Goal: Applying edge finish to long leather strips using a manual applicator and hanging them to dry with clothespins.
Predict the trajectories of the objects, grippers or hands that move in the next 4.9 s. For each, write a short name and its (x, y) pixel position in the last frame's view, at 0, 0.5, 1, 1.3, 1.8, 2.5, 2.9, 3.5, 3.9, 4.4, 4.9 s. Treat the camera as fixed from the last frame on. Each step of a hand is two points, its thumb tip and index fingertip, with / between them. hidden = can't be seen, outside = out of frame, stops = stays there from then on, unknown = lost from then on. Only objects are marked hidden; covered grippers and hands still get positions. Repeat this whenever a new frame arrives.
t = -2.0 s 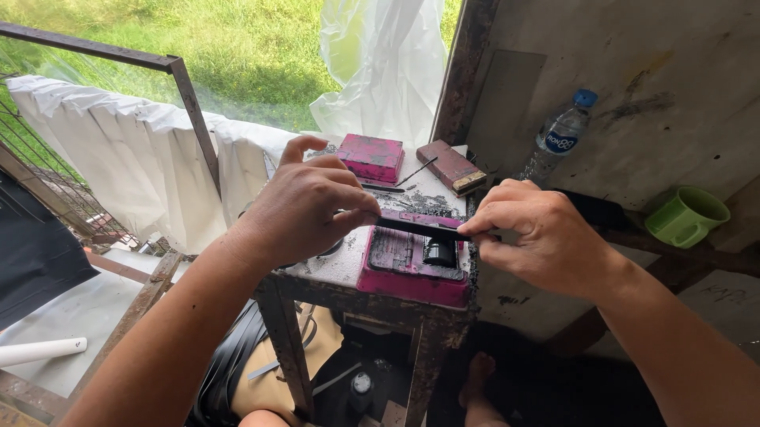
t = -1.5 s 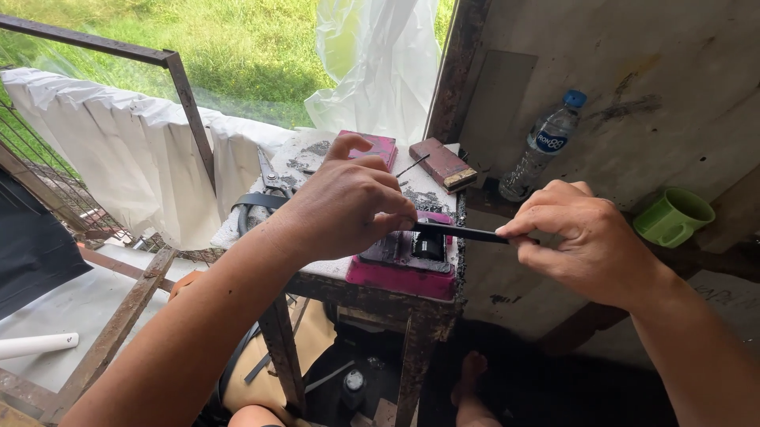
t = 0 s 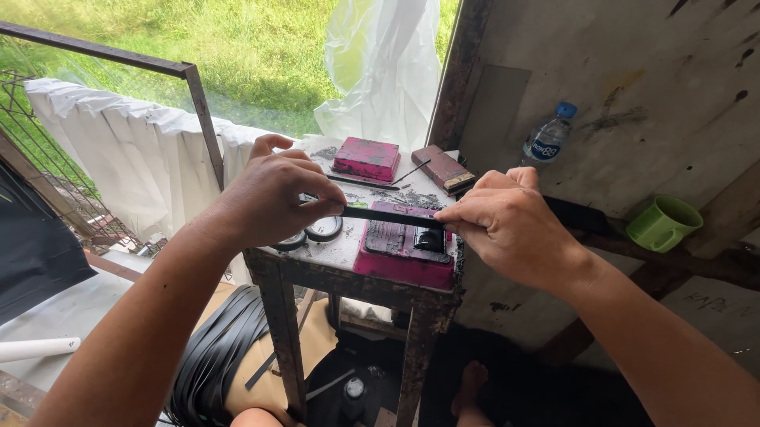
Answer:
long black leather strip: (389, 217) (422, 224) (475, 231) (463, 226) (422, 220) (392, 219) (444, 228) (481, 235) (475, 240) (390, 215) (377, 216)
left hand: (341, 210)/(342, 212) (384, 218)/(382, 223) (438, 226)/(435, 226) (449, 221)/(442, 227) (390, 216)/(396, 213) (349, 212)/(346, 216) (402, 225)/(401, 224) (453, 227)/(448, 227) (455, 234)/(454, 235) (316, 212)/(320, 203) (311, 206)/(312, 205)
right hand: (451, 224)/(438, 225) (488, 232)/(476, 232) (544, 244)/(532, 238) (495, 231)/(482, 219) (465, 223)/(451, 225) (461, 225)/(441, 228) (515, 235)/(494, 233) (551, 246)/(528, 234) (500, 245)/(483, 235) (477, 230)/(460, 226) (467, 227)/(447, 229)

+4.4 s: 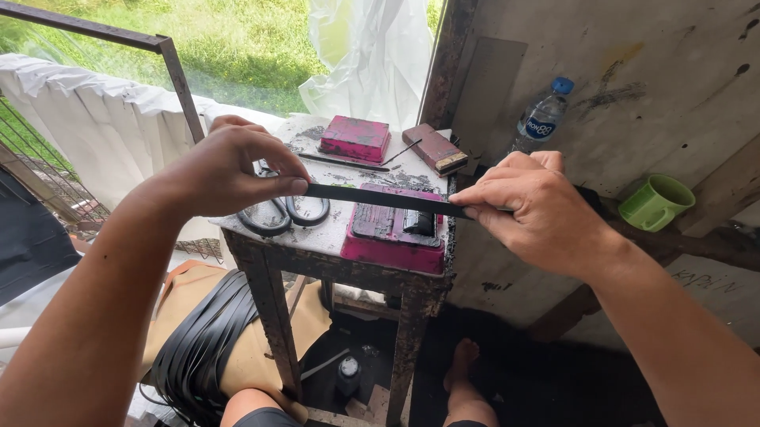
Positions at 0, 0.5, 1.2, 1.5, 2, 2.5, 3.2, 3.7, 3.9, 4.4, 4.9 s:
long black leather strip: (380, 198) (366, 199) (461, 218) (482, 222) (501, 224) (486, 220) (510, 220) (516, 224) (515, 227) (511, 222) (521, 231)
left hand: (302, 195)/(307, 186) (297, 189)/(298, 188) (391, 207)/(390, 206) (420, 213)/(419, 208) (441, 209)/(436, 207) (430, 197)/(424, 198) (478, 207)/(467, 208) (499, 215)/(486, 216) (497, 216)/(484, 219) (489, 211)/(476, 212) (485, 218)/(466, 225)
right hand: (470, 212)/(453, 209) (460, 210)/(439, 211) (553, 230)/(534, 228) (580, 235)/(564, 231) (584, 241)/(566, 235) (553, 254)/(541, 248) (536, 272)/(518, 265) (521, 325)/(557, 278) (497, 325)/(517, 269) (556, 331)/(595, 282) (736, 308)/(691, 248)

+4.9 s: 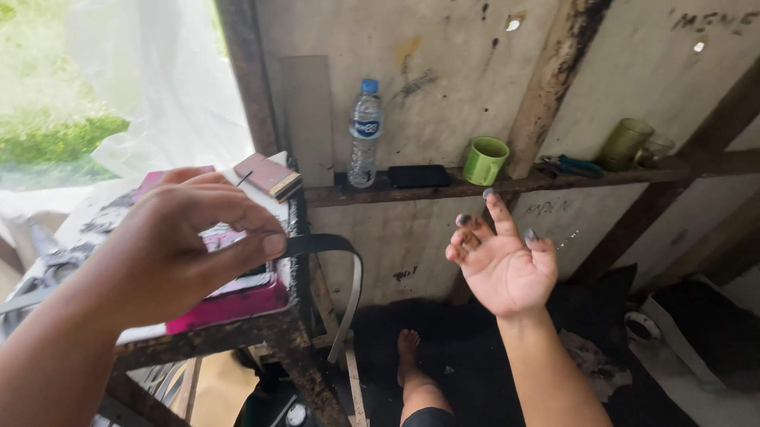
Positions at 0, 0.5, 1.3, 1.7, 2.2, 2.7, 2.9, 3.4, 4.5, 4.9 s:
long black leather strip: (327, 242) (348, 256) (342, 257) (324, 254) (300, 263) (227, 258) (206, 254) (175, 258) (294, 238) (320, 232)
left hand: (283, 244)/(273, 256) (283, 257)/(271, 259) (301, 258)/(304, 259) (294, 252)/(300, 248) (272, 266)/(275, 263) (109, 291)/(129, 274) (85, 286)/(95, 274) (66, 281)/(67, 267) (211, 258)/(214, 252) (242, 251)/(241, 247)
right hand: (532, 236)/(492, 199) (522, 207)/(541, 187) (522, 185)/(523, 173) (391, 223)/(363, 226) (342, 261)/(315, 252) (324, 239)/(299, 239) (304, 232)/(284, 232) (278, 233)/(255, 234) (377, 223)/(356, 218) (402, 218)/(384, 212)

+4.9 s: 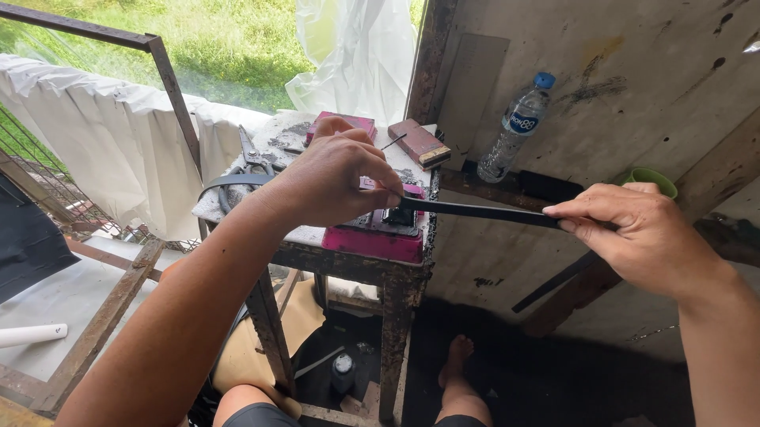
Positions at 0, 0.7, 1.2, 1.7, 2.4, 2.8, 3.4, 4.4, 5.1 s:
long black leather strip: (475, 211) (487, 211) (473, 215) (411, 199) (371, 195) (424, 203) (477, 212) (476, 200) (415, 202)
left hand: (403, 205)/(401, 201) (427, 198)/(425, 194) (438, 204)/(438, 197) (327, 188)/(328, 182) (288, 181)/(290, 172) (337, 192)/(341, 187) (407, 206)/(408, 200) (434, 191)/(432, 185) (330, 192)/(331, 187)
right hand: (561, 225)/(545, 213) (555, 225)/(524, 223) (493, 206)/(469, 203) (473, 200)/(449, 198) (452, 201)/(427, 199) (499, 213)/(475, 205) (566, 226)/(546, 215) (521, 198)/(492, 202) (475, 205)/(457, 200)

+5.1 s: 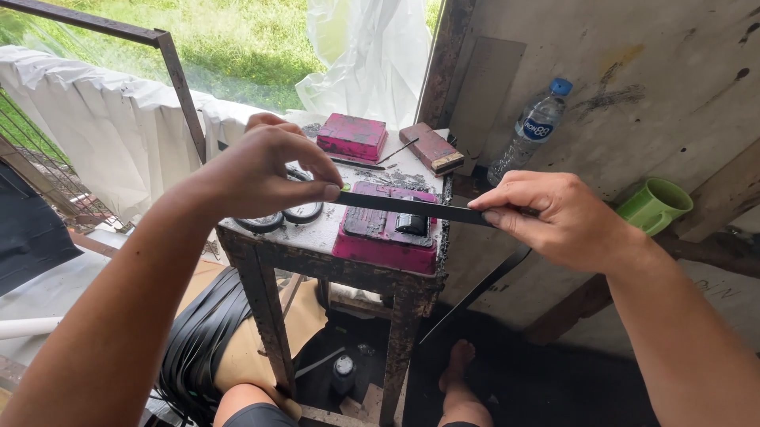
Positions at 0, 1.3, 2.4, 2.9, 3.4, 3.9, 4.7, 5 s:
long black leather strip: (427, 210) (485, 222) (512, 209) (480, 210) (441, 195) (417, 199) (490, 214) (506, 219)
left hand: (340, 198)/(341, 192) (413, 214)/(414, 206) (444, 193)/(439, 195) (444, 198)/(444, 194) (346, 192)/(350, 185) (331, 188)/(335, 185) (410, 205)/(410, 202) (426, 204)/(426, 205)
right hand: (490, 215)/(470, 210) (560, 235)/(539, 224) (571, 201)/(536, 209) (500, 208)/(482, 203) (487, 196)/(471, 192) (468, 204)/(452, 199) (544, 226)/(527, 214) (557, 228)/(539, 215)

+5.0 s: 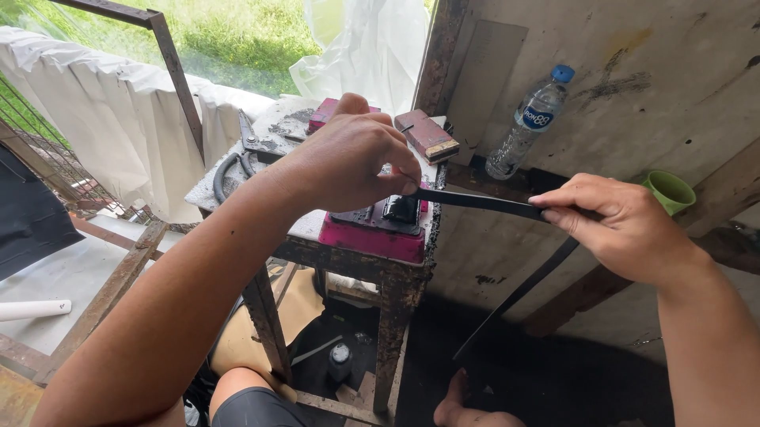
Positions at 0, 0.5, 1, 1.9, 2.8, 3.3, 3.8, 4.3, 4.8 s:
long black leather strip: (499, 205) (520, 208) (521, 219) (426, 190) (515, 219) (536, 240) (473, 199) (445, 196) (496, 202)
left hand: (416, 188)/(417, 190) (437, 180)/(434, 185) (439, 180)/(436, 186) (326, 171)/(327, 170) (413, 185)/(411, 187) (439, 184)/(437, 186) (368, 176)/(369, 172) (348, 176)/(349, 173) (399, 191)/(400, 186)
right hand: (551, 216)/(534, 202) (552, 198)/(522, 206) (501, 195)/(481, 193) (461, 195)/(441, 189) (541, 217)/(525, 218) (521, 206)/(500, 207) (498, 203)/(479, 194) (472, 196)/(453, 189) (534, 208)/(515, 199)

